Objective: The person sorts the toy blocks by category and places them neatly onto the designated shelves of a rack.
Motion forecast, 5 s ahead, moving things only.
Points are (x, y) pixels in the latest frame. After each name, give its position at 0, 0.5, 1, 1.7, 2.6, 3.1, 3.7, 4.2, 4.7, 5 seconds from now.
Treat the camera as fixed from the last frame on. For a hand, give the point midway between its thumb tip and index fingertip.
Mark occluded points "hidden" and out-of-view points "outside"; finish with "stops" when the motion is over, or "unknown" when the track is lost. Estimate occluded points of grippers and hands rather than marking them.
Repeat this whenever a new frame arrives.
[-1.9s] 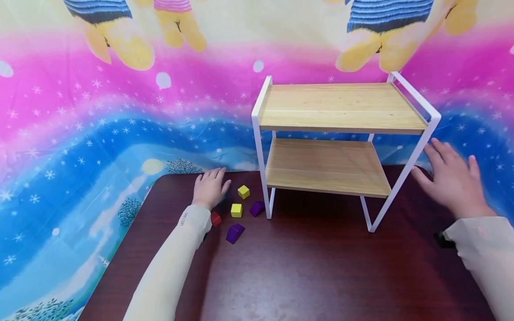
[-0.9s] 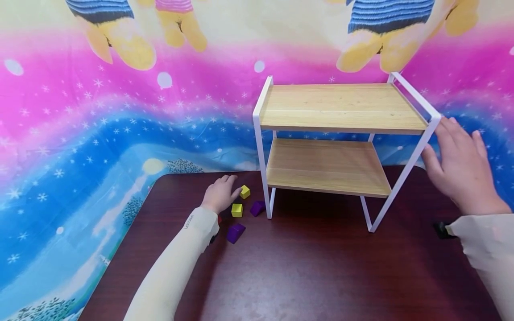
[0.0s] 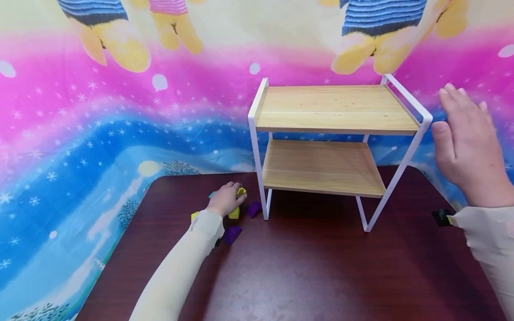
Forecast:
right hand: (442, 104) (431, 99) (415, 106) stops

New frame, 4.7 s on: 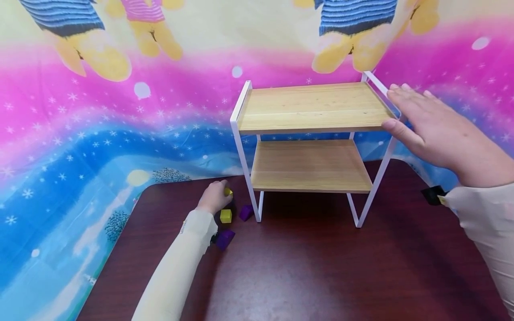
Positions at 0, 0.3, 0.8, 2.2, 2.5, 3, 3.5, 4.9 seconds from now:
yellow cube block: (228, 192) (227, 191) (224, 191) (224, 185) (225, 187) (230, 189) (234, 192) (254, 194)
left hand: (232, 191) (232, 190) (229, 191) (230, 185) (232, 186) (235, 188) (240, 192) (262, 193)

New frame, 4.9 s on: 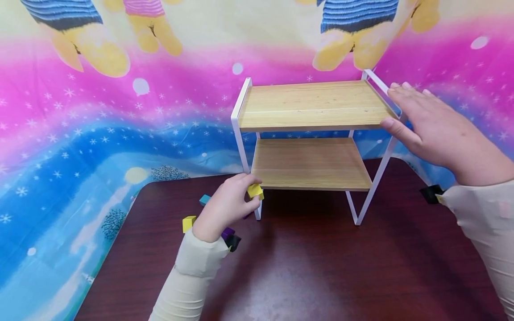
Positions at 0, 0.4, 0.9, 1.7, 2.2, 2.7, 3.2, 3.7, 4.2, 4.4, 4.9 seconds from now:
yellow cube block: (255, 192) (259, 192) (269, 189) (286, 190) (295, 186) (305, 179) (314, 179) (324, 178) (335, 174) (339, 173) (349, 175)
left hand: (263, 192) (267, 192) (277, 189) (293, 189) (302, 185) (314, 180) (322, 179) (333, 178) (343, 174) (347, 173) (357, 173)

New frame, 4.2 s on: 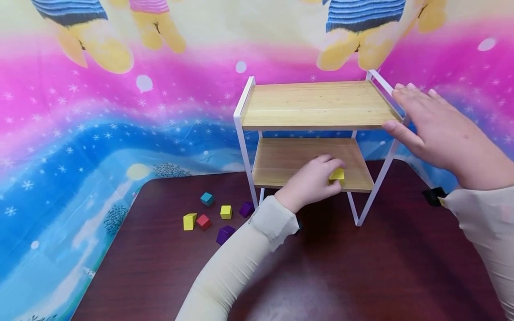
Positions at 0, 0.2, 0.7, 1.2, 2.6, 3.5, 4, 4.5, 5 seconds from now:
yellow cube block: (337, 175) (341, 174) (351, 176) (356, 177) (366, 184) (363, 182) stops
left hand: (345, 175) (350, 174) (360, 174) (365, 173) (373, 179) (371, 178) (364, 176) (352, 183) (342, 192)

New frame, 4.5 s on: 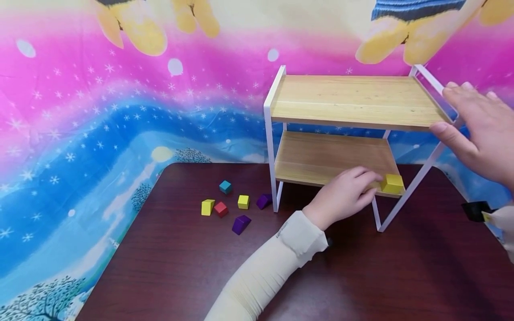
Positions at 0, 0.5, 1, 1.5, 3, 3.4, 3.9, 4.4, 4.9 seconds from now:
left hand: (383, 185) (372, 194) (352, 203) (328, 205) (272, 194) (266, 194) (258, 196) (255, 197) (253, 199)

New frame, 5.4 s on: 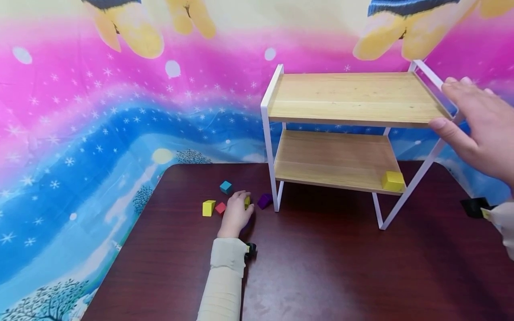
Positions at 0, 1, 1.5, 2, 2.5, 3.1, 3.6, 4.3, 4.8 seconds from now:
left hand: (254, 199) (253, 201) (254, 201) (253, 201) (253, 199) (254, 201) (259, 202) (261, 204) (263, 205)

